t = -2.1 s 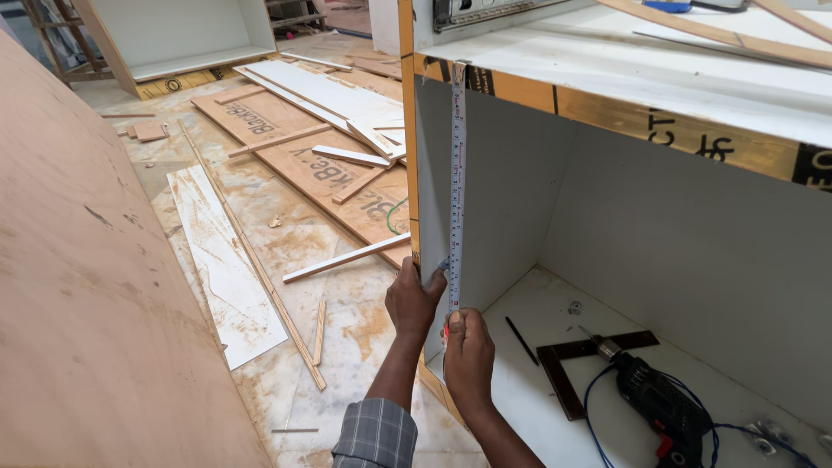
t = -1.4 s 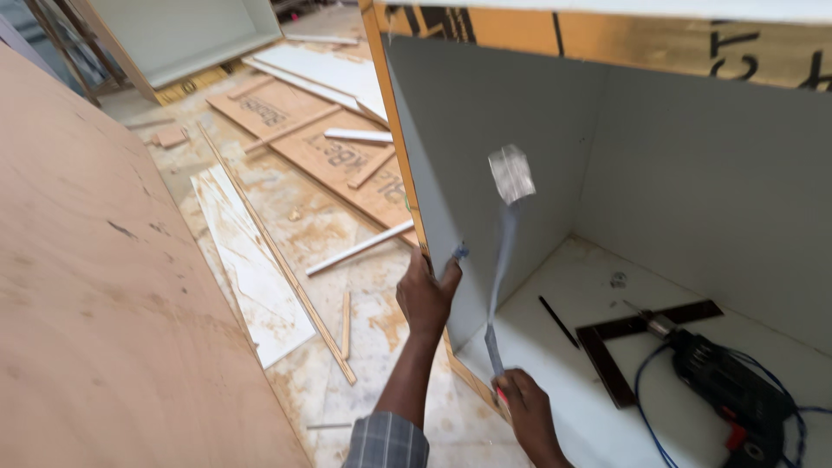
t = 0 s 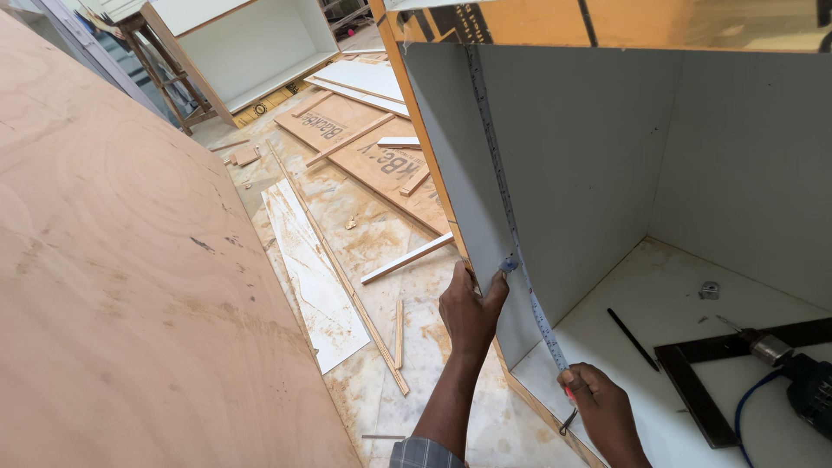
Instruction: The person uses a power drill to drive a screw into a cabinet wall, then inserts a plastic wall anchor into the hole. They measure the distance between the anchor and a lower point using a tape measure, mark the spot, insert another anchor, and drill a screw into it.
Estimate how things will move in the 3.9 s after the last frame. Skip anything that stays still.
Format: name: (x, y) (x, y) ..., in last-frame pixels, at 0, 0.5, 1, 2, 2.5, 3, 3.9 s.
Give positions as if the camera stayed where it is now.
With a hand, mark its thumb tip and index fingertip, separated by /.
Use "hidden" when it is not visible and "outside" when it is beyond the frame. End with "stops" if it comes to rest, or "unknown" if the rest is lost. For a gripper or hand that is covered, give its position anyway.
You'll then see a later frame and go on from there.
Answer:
red tape measure: (569, 387) (569, 383) (567, 375) (562, 356) (549, 364) stops
right hand: (567, 372)/(563, 388) (566, 373)/(562, 384) (562, 362)/(559, 373) (578, 311)/(574, 318) (544, 346)/(544, 367) (543, 345)/(540, 364) (541, 345)/(537, 364)

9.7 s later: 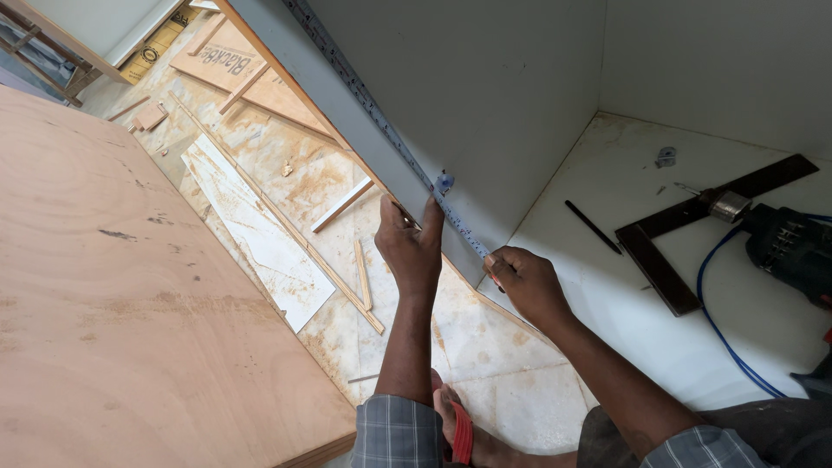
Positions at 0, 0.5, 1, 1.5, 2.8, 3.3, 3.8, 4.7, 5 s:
red tape measure: (497, 274) (496, 274) (495, 275) (495, 275) (676, 304) outside (830, 427) outside outside
left hand: (434, 196)/(420, 197) (434, 196)/(422, 197) (435, 197)/(422, 197) (435, 197)/(423, 200) (431, 193)/(413, 200) (429, 196)/(408, 204) stops
right hand: (490, 259)/(490, 274) (490, 259)/(490, 275) (489, 259)/(488, 275) (489, 260)/(488, 275) (658, 288)/(661, 301) outside/(813, 389) (815, 417)/(812, 421) outside outside

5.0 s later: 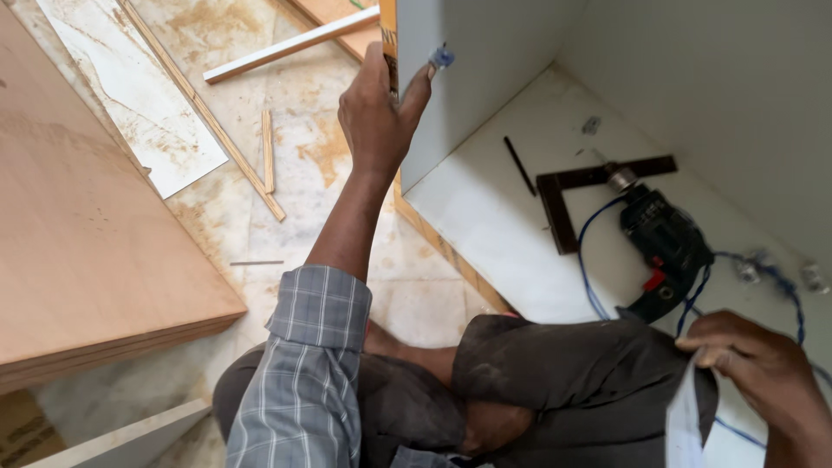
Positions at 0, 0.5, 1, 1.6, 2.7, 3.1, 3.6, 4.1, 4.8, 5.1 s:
red tape measure: (705, 360) (669, 305) (643, 288) (629, 281) (492, 216) (473, 217) stops
small metal shelf support with blue plastic cap: (442, 57) (451, 59) (452, 58) (453, 59) stops
left hand: (428, 70)/(396, 76) (437, 67)/(409, 70) (440, 67)/(418, 62) (439, 66)/(420, 59) (443, 66)/(424, 58) (441, 65)/(421, 59) (443, 67)/(424, 62) (443, 65)/(424, 63) (446, 65)/(423, 64) (446, 66)/(420, 68)
right hand: (704, 345)/(695, 343) (647, 289)/(650, 295) (618, 271)/(612, 275) (605, 264)/(599, 265) (477, 211)/(486, 221) (460, 211)/(468, 221) stops

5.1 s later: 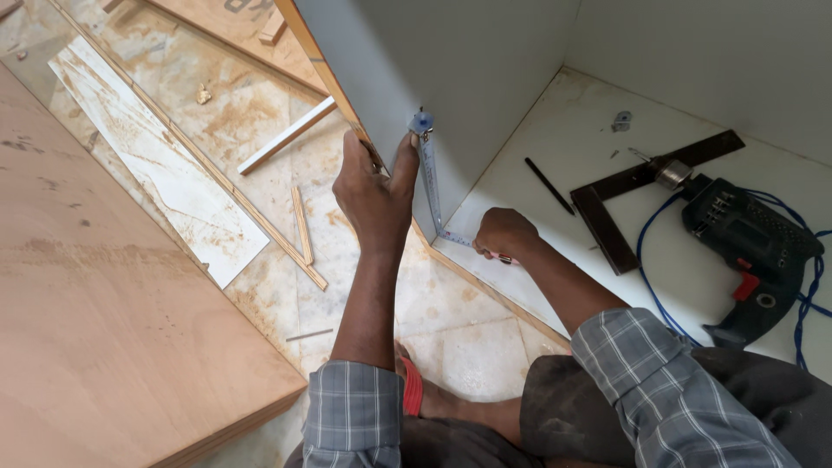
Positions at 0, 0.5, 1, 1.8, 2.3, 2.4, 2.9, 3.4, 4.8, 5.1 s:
left hand: (409, 135)/(383, 143) (408, 136)/(385, 147) (408, 138)/(386, 145) (409, 137)/(384, 149) (405, 139)/(381, 155) (405, 139)/(380, 155) (403, 138)/(375, 146) (403, 139)/(348, 143) (403, 136)/(394, 132) (401, 136)/(393, 129)

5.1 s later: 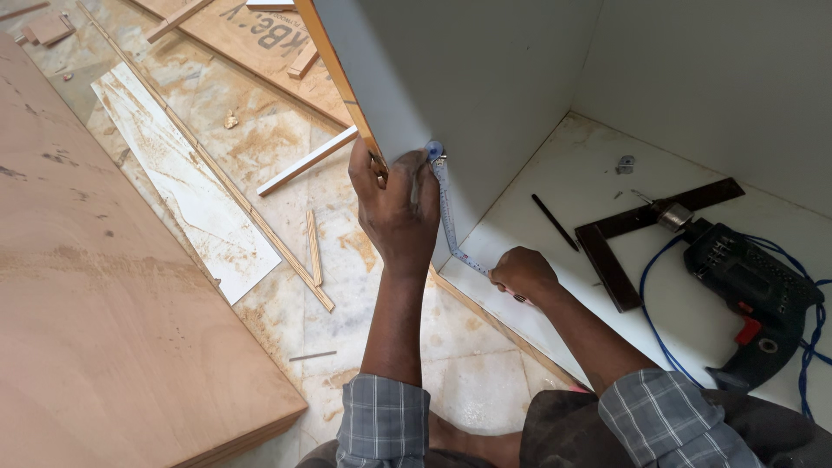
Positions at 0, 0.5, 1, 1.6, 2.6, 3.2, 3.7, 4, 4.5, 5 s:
red tape measure: (511, 289) (525, 295) (555, 300) (556, 302) (548, 302) (556, 341) (533, 377) (509, 366) (470, 347) (461, 359)
small metal shelf support with blue plastic cap: (434, 151) (436, 152) (436, 151) (437, 157) (412, 237) (436, 272) (462, 286) (388, 276) (380, 290) (416, 292)
left hand: (427, 162)/(420, 155) (427, 163)/(420, 152) (426, 164)/(422, 159) (428, 171)/(422, 162) (407, 240)/(401, 239) (435, 277)/(438, 263) (476, 292)/(487, 296) (398, 275)/(411, 275) (383, 293)/(386, 282) (417, 295)/(420, 282)
right hand: (490, 278)/(504, 291) (505, 284)/(519, 296) (529, 275)/(531, 283) (532, 273)/(533, 285) (525, 272)/(530, 288) (547, 304)/(539, 313) (513, 350)/(514, 368) (491, 357)/(502, 373) (456, 342)/(466, 347) (451, 353)/(456, 353)

